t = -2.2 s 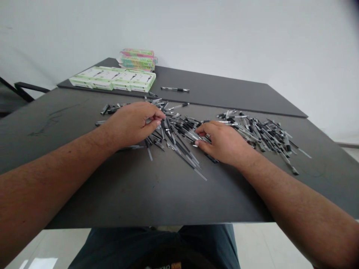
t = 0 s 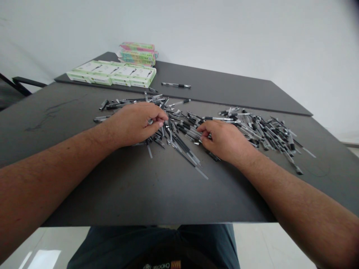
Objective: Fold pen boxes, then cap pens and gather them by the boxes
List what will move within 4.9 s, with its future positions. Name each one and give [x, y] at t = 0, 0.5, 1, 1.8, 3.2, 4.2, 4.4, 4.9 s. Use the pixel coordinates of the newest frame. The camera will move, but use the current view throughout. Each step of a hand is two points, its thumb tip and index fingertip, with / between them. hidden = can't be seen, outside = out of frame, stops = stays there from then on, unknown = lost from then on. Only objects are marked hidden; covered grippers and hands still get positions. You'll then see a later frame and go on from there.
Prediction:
left hand: [161, 123]/[164, 121] [161, 124]/[165, 122] [161, 124]/[164, 122] [162, 124]/[165, 122] [163, 129]/[171, 135] [168, 132]/[167, 139] [170, 130]/[170, 136] [155, 94]/[153, 97]
right hand: [205, 136]/[197, 133] [204, 135]/[198, 135] [204, 137]/[198, 136] [201, 143]/[198, 142] [214, 127]/[205, 121] [212, 129]/[202, 123] [212, 129]/[203, 122] [210, 125]/[201, 124]

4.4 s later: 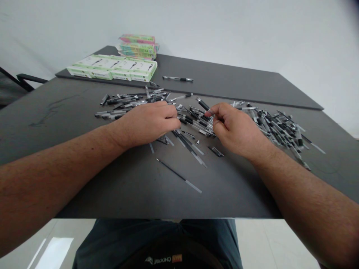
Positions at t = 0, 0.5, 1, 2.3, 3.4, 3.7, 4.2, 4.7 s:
clear pen barrel with black grip: [211, 112] [210, 113] [206, 119] [215, 120] [208, 117] [206, 117] stops
black ink refill: hidden [157, 96] [159, 95] [164, 111] [173, 112] [180, 112] [180, 113] [181, 115]
left hand: [172, 125]/[171, 131] [156, 85]/[154, 89] [145, 75]/[150, 86] [162, 110]/[175, 111] [165, 112]/[177, 112] [166, 112]/[177, 112] [166, 113]/[176, 113] [168, 115]/[175, 115]
right hand: [215, 124]/[205, 116] [213, 119]/[203, 118] [205, 125]/[199, 129] [212, 120]/[200, 118] [212, 119]/[198, 118] stops

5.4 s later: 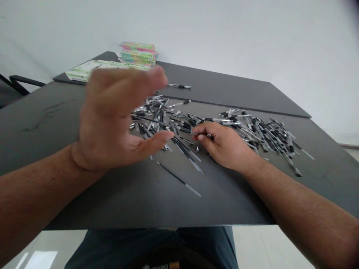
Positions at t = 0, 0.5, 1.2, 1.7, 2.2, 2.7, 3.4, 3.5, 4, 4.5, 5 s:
clear pen barrel with black grip: [205, 135] [201, 129] [205, 126] [205, 127] [204, 127] [204, 127] [203, 127] [203, 127] [202, 128] [200, 132] [197, 136]
left hand: [175, 130]/[173, 89] [153, 116]/[155, 115] [156, 138]/[163, 140] [164, 149]/[166, 151] [161, 146]/[164, 151] [160, 146]/[162, 151] [162, 148]/[163, 152] [163, 149]/[162, 152] [164, 148]/[162, 153] [166, 129]/[165, 127] [170, 125]/[171, 122]
right hand: [200, 137]/[191, 137] [199, 133]/[199, 134] [201, 132]/[202, 133] [201, 133]/[202, 133] [202, 133]/[202, 133] [201, 133]/[201, 134] [202, 132]/[200, 134] [202, 132]/[200, 134] [202, 133]/[199, 135] [199, 137]/[197, 138] [200, 140]/[195, 141]

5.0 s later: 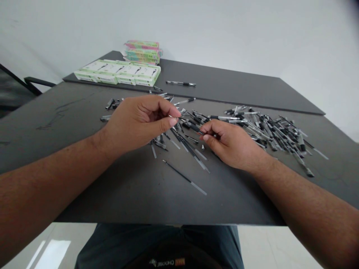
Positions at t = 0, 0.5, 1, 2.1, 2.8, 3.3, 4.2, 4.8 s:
silver pen tip cone: [178, 119] [178, 123] [180, 126] [182, 130] [182, 131] [182, 128] [182, 131] [182, 133]
left hand: [175, 121]/[177, 118] [175, 124]/[174, 121] [175, 127]/[177, 125] [177, 129]/[176, 131] [177, 131]/[178, 131] [179, 129]/[177, 130] [178, 131]/[177, 134] [178, 133]/[177, 136]
right hand: [205, 137]/[200, 138] [205, 138]/[199, 139] [204, 140]/[198, 140] [204, 139]/[197, 142] [202, 141]/[201, 140] [204, 140]/[202, 138] [203, 140]/[201, 140] [200, 144]/[202, 143]

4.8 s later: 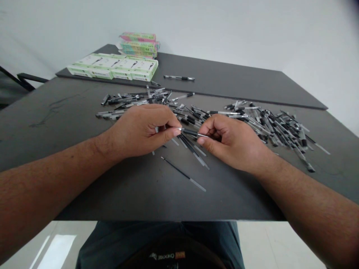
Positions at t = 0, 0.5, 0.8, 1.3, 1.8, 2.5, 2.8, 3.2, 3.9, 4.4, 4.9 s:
clear pen barrel with black grip: [201, 135] [201, 136] [201, 136] [201, 136] [201, 135] [201, 138] [201, 138] [202, 135] [213, 117] [211, 119] [204, 132]
silver pen tip cone: [181, 129] [181, 130] [181, 130] [181, 131] [181, 130] [182, 134] [182, 134] [181, 130] [194, 106] [189, 117] [184, 128]
clear and black pen cap: hidden hidden hidden hidden hidden hidden hidden hidden [157, 140] [158, 140] [168, 127]
left hand: [176, 129]/[176, 132] [177, 130]/[177, 134] [177, 131]/[177, 133] [177, 131]/[177, 135] [178, 131]/[174, 135] [177, 132]/[177, 138] [177, 133]/[176, 139] [176, 132]/[178, 131] [151, 140]/[158, 144] [154, 141]/[156, 144] [164, 129]/[166, 127]
right hand: [199, 141]/[201, 139] [199, 140]/[202, 140] [198, 139]/[201, 142] [197, 137]/[200, 143] [200, 139]/[200, 141] [201, 139]/[203, 145] [202, 140]/[201, 144] [202, 137]/[203, 140] [210, 120]/[213, 125] [208, 124]/[209, 128] [207, 136]/[206, 137]

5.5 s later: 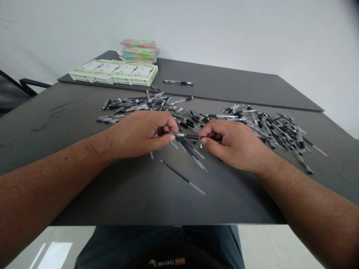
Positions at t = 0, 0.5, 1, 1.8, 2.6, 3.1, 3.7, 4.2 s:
clear pen barrel with black grip: [201, 137] [205, 132] [210, 133] [201, 130] [196, 128] [206, 114] [180, 84] hidden
clear and black pen cap: [177, 134] [182, 128] [185, 130] [179, 124] [174, 119] hidden hidden hidden
left hand: [170, 137]/[171, 134] [177, 127]/[183, 124] [191, 132]/[176, 129] [184, 123]/[172, 120] [179, 117]/[168, 116] [171, 110]/[164, 103] [168, 120]/[169, 117] [168, 121]/[169, 118]
right hand: [204, 141]/[201, 142] [205, 130]/[200, 130] [245, 91]/[209, 109] [211, 115]/[199, 121] [200, 130]/[198, 134] [207, 116]/[207, 119] [184, 86]/[185, 85] unknown

